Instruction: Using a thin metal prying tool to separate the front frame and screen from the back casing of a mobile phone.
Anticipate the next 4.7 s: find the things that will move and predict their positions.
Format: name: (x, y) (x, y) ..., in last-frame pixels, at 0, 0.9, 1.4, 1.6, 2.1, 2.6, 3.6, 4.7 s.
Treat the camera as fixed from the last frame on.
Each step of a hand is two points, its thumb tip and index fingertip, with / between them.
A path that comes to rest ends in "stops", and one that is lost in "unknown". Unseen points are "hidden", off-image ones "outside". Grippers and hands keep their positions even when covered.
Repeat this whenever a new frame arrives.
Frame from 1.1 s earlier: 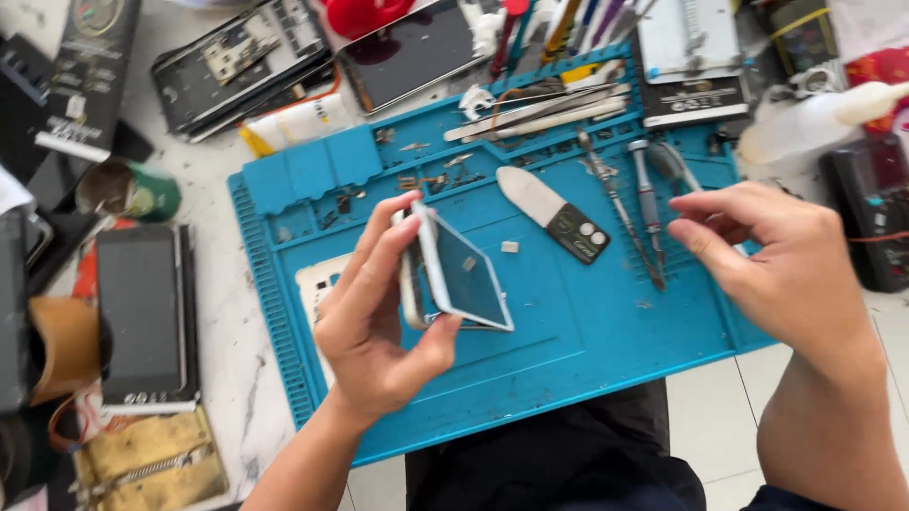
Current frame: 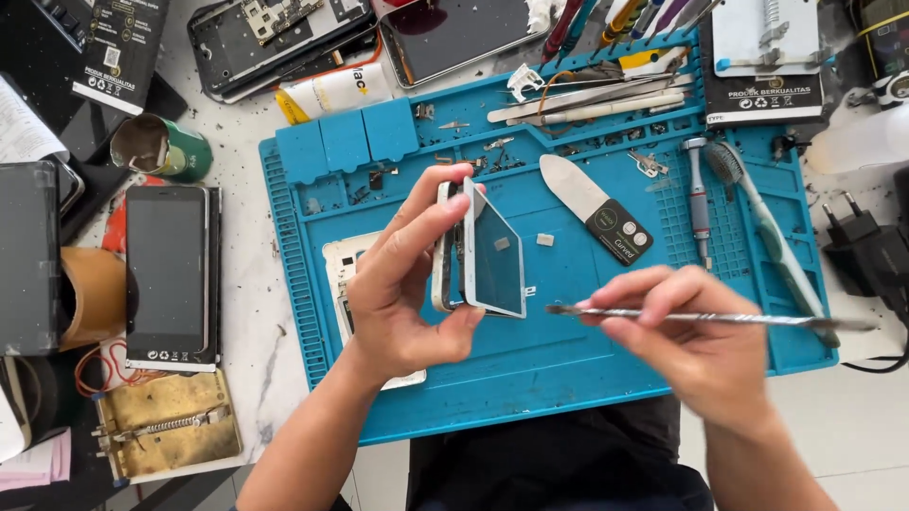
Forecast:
thin metal prying tool: (710, 318) (655, 345) (660, 355) (654, 369) (660, 383) (645, 400) (581, 461) (550, 451)
phone screen assembly with circuit board: (494, 253) (505, 283) (502, 291) (501, 293) (508, 295) (501, 291) (474, 284) (489, 304)
silver-white phone casing frame: (446, 250) (472, 284) (477, 293) (474, 295) (478, 296) (470, 290) (428, 284) (428, 313)
left hand: (479, 302)/(462, 205) (488, 332)/(506, 269) (495, 336)/(510, 284) (491, 337)/(511, 286) (494, 340)/(515, 287) (482, 337)/(505, 282) (463, 332)/(454, 266) (490, 364)/(463, 287)
right hand: (619, 325)/(644, 320) (577, 348)/(593, 338) (568, 354)/(585, 350) (562, 358)/(584, 357) (563, 365)/(587, 367) (551, 364)/(578, 373) (526, 378)/(535, 378) (517, 376)/(526, 379)

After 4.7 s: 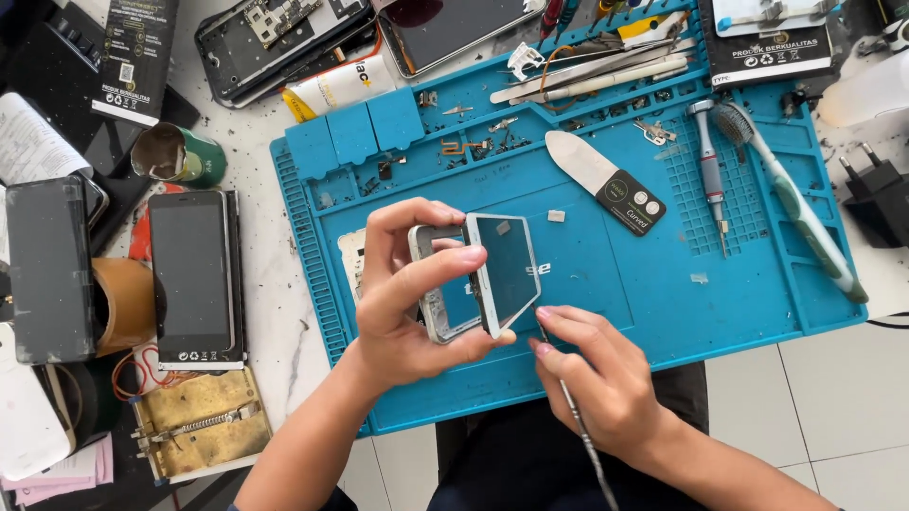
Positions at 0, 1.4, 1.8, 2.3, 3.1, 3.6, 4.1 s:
thin metal prying tool: (575, 412) (649, 152) stops
phone screen assembly with circuit board: (504, 271) (516, 296) (557, 291) (613, 237) (620, 232) (616, 234) (654, 226)
silver-white phone casing frame: (445, 284) (462, 322) (484, 327) (479, 303) (609, 264) (437, 354) (402, 310)
left hand: (509, 331)/(477, 255) (538, 372)/(504, 291) (540, 382)/(480, 313) (530, 364)/(427, 226) (556, 341)/(495, 222) (514, 332)/(459, 247) (507, 324)/(459, 214)
right hand: (537, 349)/(546, 351) (560, 350)/(495, 242) (547, 327)/(511, 229) (583, 291)/(576, 191) (570, 292)/(568, 180) (591, 270)/(597, 188) (641, 257)/(647, 177)

